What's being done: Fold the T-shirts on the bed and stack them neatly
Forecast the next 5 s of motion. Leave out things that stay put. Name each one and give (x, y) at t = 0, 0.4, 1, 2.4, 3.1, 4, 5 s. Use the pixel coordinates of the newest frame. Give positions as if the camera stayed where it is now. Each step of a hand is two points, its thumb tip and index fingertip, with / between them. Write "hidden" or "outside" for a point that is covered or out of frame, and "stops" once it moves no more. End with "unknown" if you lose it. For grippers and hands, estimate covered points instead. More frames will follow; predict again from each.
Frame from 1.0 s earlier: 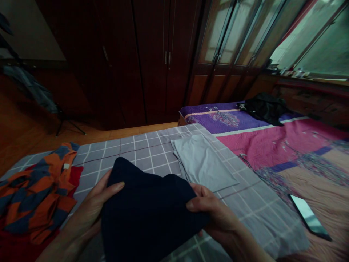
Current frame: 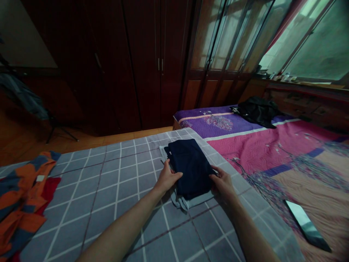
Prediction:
folded navy T-shirt: (191, 167) (190, 168) (189, 167) (182, 161) (189, 164) (187, 166) (192, 178)
left hand: (182, 173)/(171, 159) (181, 180)/(174, 163) (180, 180)/(176, 164) (181, 180)/(177, 164) (179, 180)/(177, 167) (178, 180)/(177, 169) (186, 195)/(179, 172)

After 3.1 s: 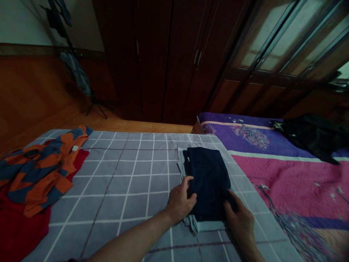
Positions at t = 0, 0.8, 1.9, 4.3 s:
folded navy T-shirt: (209, 181) (205, 183) (212, 203) (199, 178)
orange and blue striped T-shirt: (46, 167) (46, 167) (46, 167) (26, 163)
left hand: (193, 195)/(193, 179) (192, 195)/(193, 182) (199, 216)/(194, 186) outside/(8, 193)

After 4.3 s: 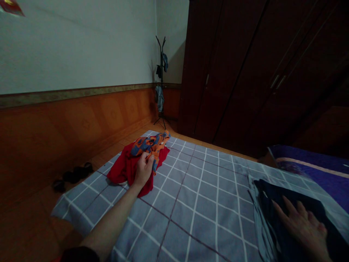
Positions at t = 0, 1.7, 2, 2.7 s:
orange and blue striped T-shirt: (151, 146) (157, 158) (157, 155) (149, 162)
left hand: (152, 156)/(153, 159) (162, 188)/(163, 192) (157, 177)/(159, 181) (139, 172)/(140, 172)

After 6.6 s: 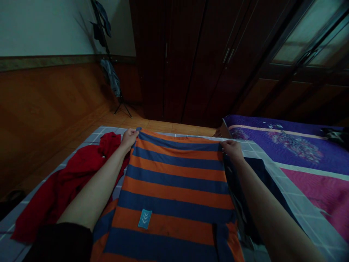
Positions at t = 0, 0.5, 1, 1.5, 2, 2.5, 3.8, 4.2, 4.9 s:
orange and blue striped T-shirt: (172, 195) (173, 193) (167, 209) (167, 209) (168, 220) (168, 230) (160, 244) (160, 244) (170, 249)
left hand: (139, 132)/(139, 134) (142, 138)/(140, 137) (143, 156)/(143, 146) (164, 240)/(173, 226) (163, 240)/(172, 225) (163, 240)/(171, 225) (144, 222)/(155, 208) (98, 228)/(102, 219) (93, 244)/(91, 239)
right hand: (220, 143)/(219, 146) (213, 145)/(214, 148) (226, 182)/(227, 169) outside/(228, 254) outside outside outside/(212, 227) outside/(157, 255) outside

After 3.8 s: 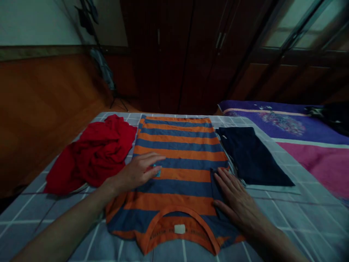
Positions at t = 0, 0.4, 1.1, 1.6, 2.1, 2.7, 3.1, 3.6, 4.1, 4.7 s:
orange and blue striped T-shirt: (176, 167) (176, 167) (184, 167) (185, 169) (186, 167) (186, 167) (185, 165) (185, 165) (185, 167) (185, 168)
left hand: (159, 168)/(165, 159) (119, 180)/(120, 176) (118, 185)/(115, 186) (110, 186)/(108, 183) (106, 179)/(103, 185) (101, 168)/(97, 171) (113, 169)/(110, 166) (108, 180)/(101, 179) (97, 182)/(94, 187) (105, 173)/(102, 170)
right hand: (212, 199)/(213, 174) (180, 220)/(171, 188) outside/(131, 222) stops

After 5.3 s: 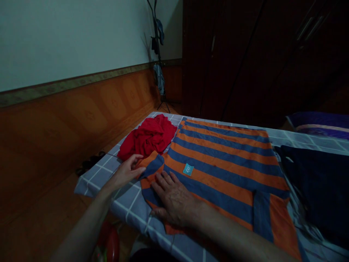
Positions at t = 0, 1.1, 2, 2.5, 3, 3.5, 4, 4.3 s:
left hand: (146, 169)/(145, 159) (135, 161)/(132, 164) (161, 180)/(166, 181) (168, 155)/(172, 156) (169, 159)/(174, 151) (165, 158)/(175, 156) (167, 160)/(160, 164) (159, 184)/(147, 184)
right hand: (150, 215)/(152, 183) (148, 232)/(146, 195) (149, 254)/(158, 227) (183, 188)/(181, 189) (179, 163)/(179, 167) stops

